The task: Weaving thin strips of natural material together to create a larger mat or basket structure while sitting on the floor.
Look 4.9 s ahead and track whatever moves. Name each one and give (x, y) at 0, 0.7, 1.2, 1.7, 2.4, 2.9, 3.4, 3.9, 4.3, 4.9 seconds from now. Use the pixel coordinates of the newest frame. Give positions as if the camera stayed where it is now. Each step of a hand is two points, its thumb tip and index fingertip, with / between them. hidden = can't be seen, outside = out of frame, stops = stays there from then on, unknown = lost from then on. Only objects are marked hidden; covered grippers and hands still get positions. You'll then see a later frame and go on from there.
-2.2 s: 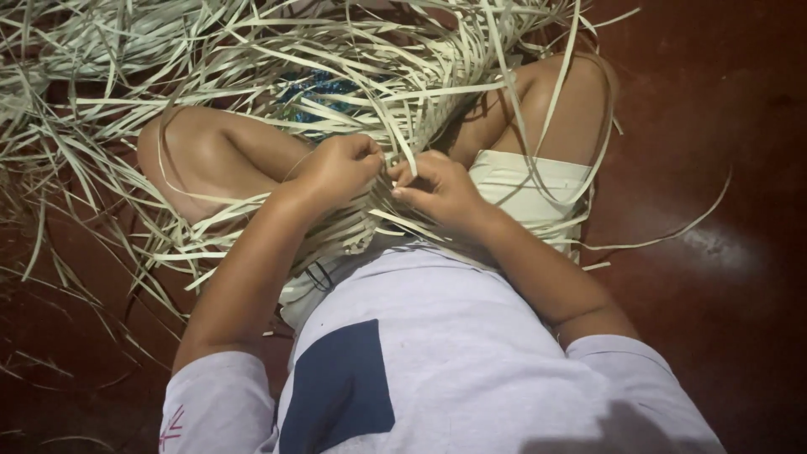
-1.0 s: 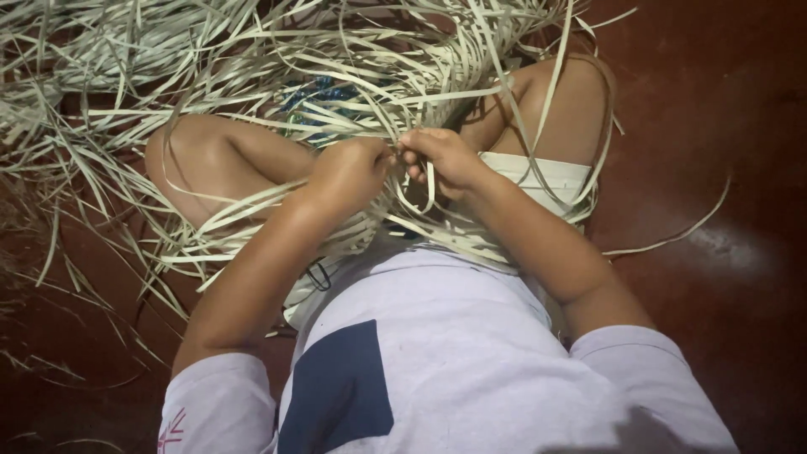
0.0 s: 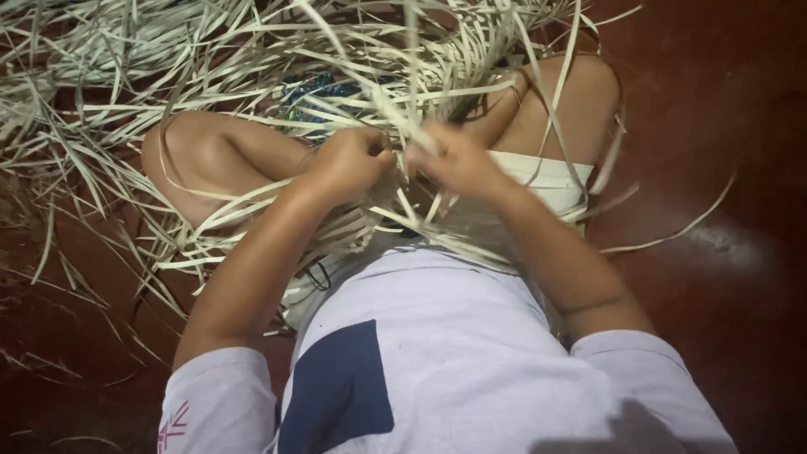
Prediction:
partly woven palm-strip mat: (403, 129) (404, 128) (407, 123) (409, 121) (412, 118) (415, 121) (413, 118) (418, 115) stops
left hand: (387, 160)/(385, 160) (387, 149)/(382, 158) (390, 151)/(386, 157) (395, 159)/(390, 162) (394, 152)/(391, 158) (396, 144)/(384, 158) (395, 147)/(383, 155) (401, 150)/(396, 144) (400, 144)/(394, 141) (403, 143)/(392, 142)
right hand: (404, 162)/(414, 159) (420, 163)/(426, 166) (411, 137)/(411, 144) (412, 122)/(420, 120) (397, 178)/(407, 163) (412, 172)/(414, 178) (412, 123)/(415, 127) (423, 122)/(441, 107) (412, 120)/(419, 107) (409, 141)/(416, 142)

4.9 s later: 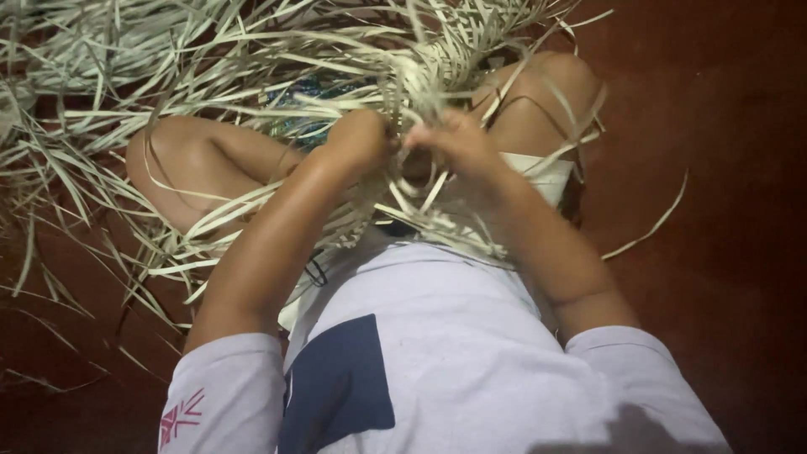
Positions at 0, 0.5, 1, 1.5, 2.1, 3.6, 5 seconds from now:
left hand: (393, 143)/(382, 142) (401, 142)/(389, 142) (395, 144)/(386, 150) (382, 145)/(372, 154) (387, 148)/(379, 158) stops
right hand: (399, 137)/(406, 139) (557, 66)/(549, 60) (499, 147)/(506, 129) (472, 253)/(463, 220) (491, 172)/(492, 156) (432, 176)/(421, 141) (470, 241)/(484, 234)

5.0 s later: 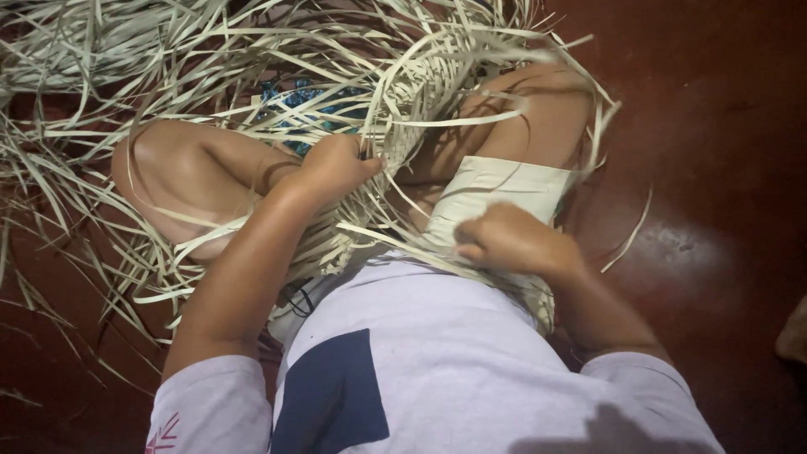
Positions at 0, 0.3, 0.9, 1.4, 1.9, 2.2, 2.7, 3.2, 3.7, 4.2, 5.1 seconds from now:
partly woven palm-strip mat: (393, 129) (393, 130) (395, 126) (392, 130) (389, 132) (390, 133) (390, 126) (390, 131) (388, 134) (377, 130) (367, 136)
left hand: (374, 161)/(365, 171) (376, 161)/(367, 171) (380, 159)/(370, 167) (380, 159)/(370, 168) (379, 162)/(369, 170) (380, 159)/(367, 165) (382, 159)/(368, 162) (390, 125)/(384, 128) unknown
right hand: (462, 254)/(475, 246) (538, 347)/(545, 342) (775, 367)/(764, 353) (615, 285)/(615, 268) (430, 154)/(435, 144) (517, 158)/(520, 156) (640, 228)/(620, 196) (638, 310)/(579, 278) (440, 185)/(425, 171) (420, 188)/(382, 148) (385, 164)/(392, 161)

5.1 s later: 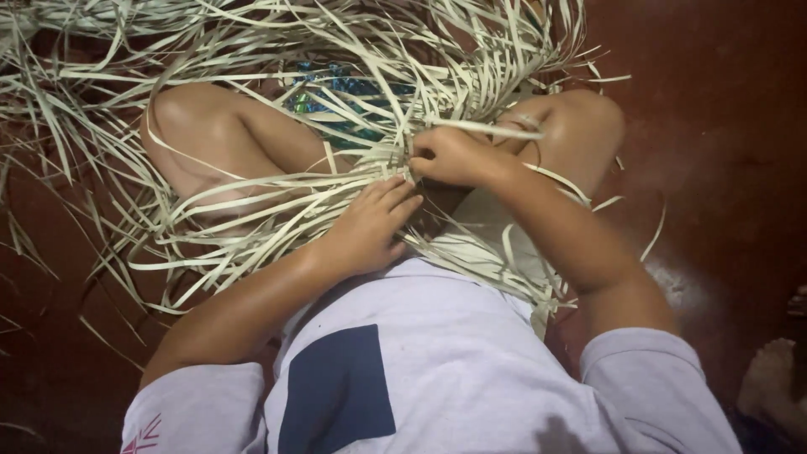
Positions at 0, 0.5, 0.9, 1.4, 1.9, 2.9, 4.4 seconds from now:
partly woven palm-strip mat: (406, 139) (412, 138) (439, 139) (424, 139) (416, 140) (411, 136) (422, 148)
left hand: (400, 249)/(421, 198) (415, 197)/(410, 185) (413, 169)/(406, 161) (247, 174)/(298, 235) (397, 159)/(384, 156) (383, 161)/(381, 160) (396, 163)/(393, 164)
right hand: (415, 169)/(422, 166) (409, 176)/(404, 178) (291, 308)/(282, 289) (411, 166)/(411, 156) (416, 159)/(412, 149) (393, 148)/(394, 143) (409, 192)/(409, 196)

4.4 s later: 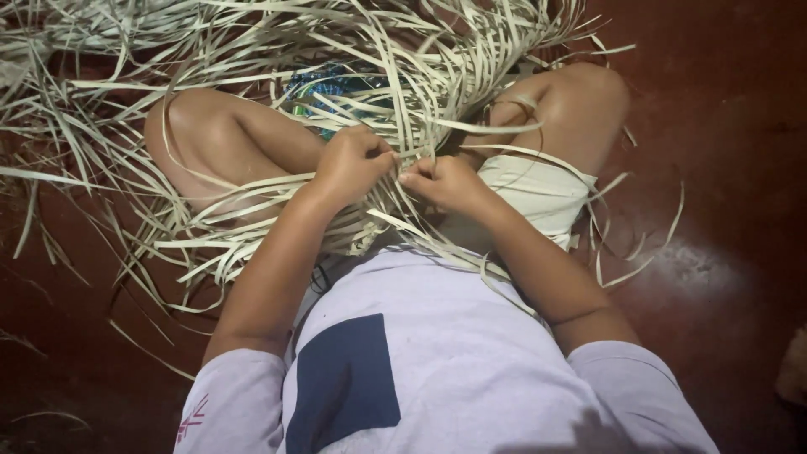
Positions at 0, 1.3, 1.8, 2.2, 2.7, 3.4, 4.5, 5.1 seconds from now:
partly woven palm-strip mat: (416, 139) (416, 133) (420, 132) (423, 130) (421, 130) (421, 132) (423, 123) (430, 126)
left hand: (390, 156)/(389, 157) (395, 158)/(387, 159) (398, 155)/(391, 154) (402, 147)/(395, 156) (402, 147)/(393, 154) (402, 153)/(396, 154) (406, 149)/(395, 144) (405, 141)/(393, 151)
right hand: (406, 185)/(408, 189) (403, 139)/(406, 136) (404, 184)/(409, 176) (439, 149)/(443, 147) (422, 163)/(424, 166) (455, 87)/(448, 87) (409, 179)/(418, 175) (414, 179)/(417, 184)

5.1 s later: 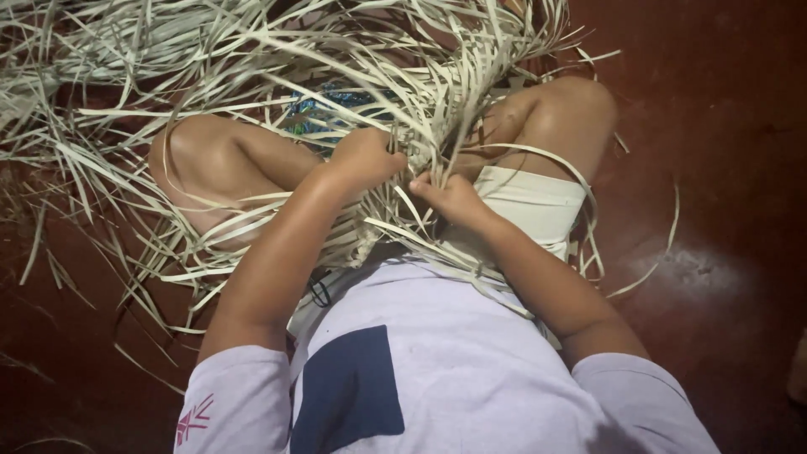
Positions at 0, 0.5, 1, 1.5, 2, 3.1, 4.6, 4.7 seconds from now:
partly woven palm-strip mat: (421, 136) (417, 136) (418, 133) (417, 131) (417, 131) (421, 132) (401, 141) (395, 139)
right hand: (407, 189)/(411, 194) (411, 142)/(412, 144) (425, 163)/(430, 153) (414, 152)/(419, 142) (408, 186)/(411, 177) (415, 219)/(416, 166) (433, 183)/(430, 169) (414, 165)/(404, 151)

